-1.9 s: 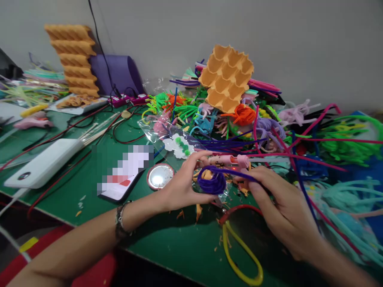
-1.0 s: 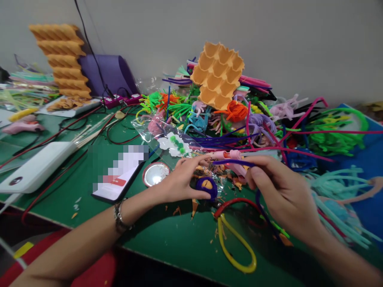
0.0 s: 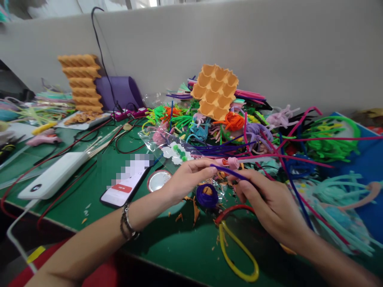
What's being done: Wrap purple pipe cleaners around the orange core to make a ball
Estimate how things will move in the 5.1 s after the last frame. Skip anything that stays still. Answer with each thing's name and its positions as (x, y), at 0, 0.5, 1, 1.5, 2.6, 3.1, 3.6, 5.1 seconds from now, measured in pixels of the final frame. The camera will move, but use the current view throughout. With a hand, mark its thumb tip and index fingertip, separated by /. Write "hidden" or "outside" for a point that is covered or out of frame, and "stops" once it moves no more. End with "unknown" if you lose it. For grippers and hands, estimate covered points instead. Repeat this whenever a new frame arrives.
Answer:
purple pipe cleaner: (233, 173) (233, 176) (237, 178) (238, 181) (252, 169) (246, 173) (248, 176) (248, 170)
left hand: (223, 171)/(221, 170) (228, 176)/(223, 183) (230, 182)/(222, 185) (229, 187)/(218, 193) (191, 160)/(189, 165) (200, 113)/(187, 125) (189, 148)/(185, 152) (184, 146)/(170, 152)
right hand: (238, 181)/(228, 179) (238, 181)/(234, 190) (245, 177)/(240, 196) (245, 175)/(240, 195) (261, 166)/(255, 185) (252, 167)/(255, 192) (257, 171)/(255, 194) (254, 169)/(248, 182)

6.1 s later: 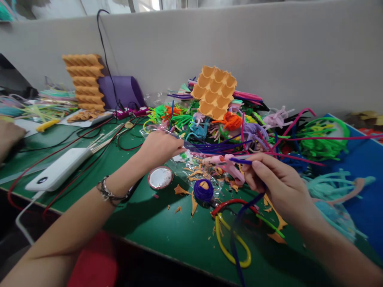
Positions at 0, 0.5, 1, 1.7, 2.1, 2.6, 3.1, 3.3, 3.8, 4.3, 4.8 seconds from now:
purple pipe cleaner ball with orange core: (203, 191) (203, 191) (203, 191) (207, 181) (205, 186) (202, 181) (203, 186) (202, 185) (196, 173) stops
purple pipe cleaner: (244, 162) (239, 162) (240, 161) (222, 177) (214, 186) (243, 173) (246, 163) hidden hidden hidden hidden
pink hot glue gun: (224, 161) (224, 161) (224, 161) (224, 161) (224, 161) (224, 161) (234, 151) (238, 148) (248, 157) (241, 161) (245, 158)
right hand: (249, 160)/(246, 175) (242, 160)/(239, 172) (244, 161)/(240, 170) (226, 173)/(227, 181) (216, 181)/(218, 184) (234, 176)/(244, 178) (232, 163)/(239, 168) (234, 160)/(242, 166) (236, 171)/(247, 180) (238, 177)/(239, 178) (244, 175)/(251, 181)

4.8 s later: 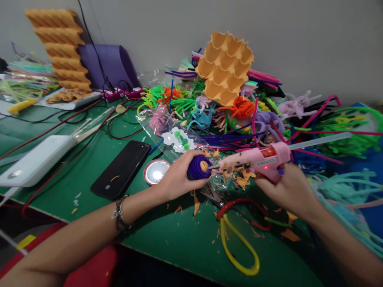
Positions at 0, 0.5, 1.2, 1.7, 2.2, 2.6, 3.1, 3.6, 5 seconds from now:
purple pipe cleaner ball with orange core: (199, 168) (199, 166) (193, 156) (194, 157) (198, 165) (201, 170) (202, 173) stops
purple pipe cleaner: hidden hidden hidden hidden (269, 219) (225, 179) (216, 180) (215, 182) (218, 216)
pink hot glue gun: (266, 157) (270, 154) (239, 165) (239, 164) (236, 164) stops
left hand: (207, 179)/(206, 158) (207, 177)/(205, 157) (200, 165)/(195, 148) (200, 165)/(197, 147) (204, 176)/(204, 154) (204, 182)/(209, 158) (206, 185)/(212, 161) (206, 187)/(216, 164) (205, 187)/(212, 163)
right hand: (258, 175)/(267, 183) (263, 170)/(275, 178) (231, 171)/(233, 167) (244, 175)/(246, 158) (253, 220)/(266, 232) (236, 181)/(227, 184) (221, 179)/(217, 187) (220, 177)/(214, 183) (219, 180)/(208, 178)

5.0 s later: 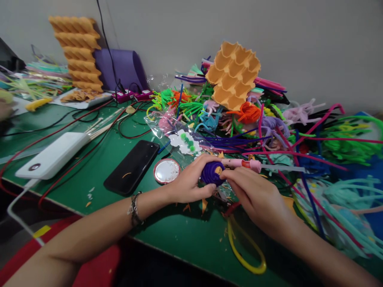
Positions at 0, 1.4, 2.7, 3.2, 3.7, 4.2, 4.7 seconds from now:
purple pipe cleaner: (230, 212) (227, 215) (223, 177) (221, 179) (217, 182) (220, 176) (222, 175)
left hand: (215, 186)/(222, 163) (213, 174)/(219, 163) (212, 167)/(219, 160) (211, 174)/(220, 164) (206, 175)/(218, 164) (208, 171)/(215, 156) (210, 167)/(219, 159)
right hand: (231, 179)/(219, 177) (229, 176)/(220, 178) (226, 181)/(216, 176) (230, 181)/(218, 180) (226, 185)/(216, 181) (229, 178)/(220, 177) (232, 176)/(222, 173)

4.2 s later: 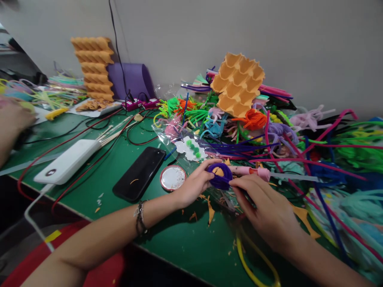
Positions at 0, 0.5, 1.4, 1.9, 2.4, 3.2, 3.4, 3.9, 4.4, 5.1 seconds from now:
purple pipe cleaner ball with orange core: (219, 175) (221, 175) (227, 178) (228, 177) (229, 178) (232, 187) (232, 187) (232, 190) (234, 189) (234, 192)
purple pipe cleaner: (227, 184) (229, 184) (236, 188) (236, 187) (237, 186) (248, 198) (250, 197) (248, 202) (248, 200) (248, 204)
left hand: (215, 179)/(222, 164) (217, 175)/(226, 167) (221, 182)/(232, 163) (221, 179)/(233, 159) (222, 177)/(237, 167) (222, 194)/(238, 177) (222, 192)/(240, 177) (221, 191)/(239, 188) (226, 190)/(244, 189) (225, 193)/(243, 189)
right hand: (237, 187)/(228, 186) (240, 185)/(229, 182) (231, 188)/(230, 191) (234, 187)/(233, 189) (233, 189)/(231, 186) (226, 196)/(228, 173) (226, 195)/(231, 173) (228, 195)/(233, 179) (228, 195)/(233, 178) (229, 197)/(233, 185)

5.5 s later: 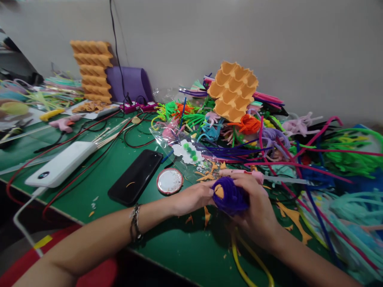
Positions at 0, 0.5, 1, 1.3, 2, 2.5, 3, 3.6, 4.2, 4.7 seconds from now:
left hand: (219, 194)/(234, 192) (219, 192)/(239, 193) (218, 198)/(237, 191) (219, 200)/(236, 189) (216, 203)/(238, 187) (217, 204)/(237, 188) (219, 206)/(234, 191) (218, 205)/(234, 193) (219, 197)/(238, 194) (219, 197)/(236, 192)

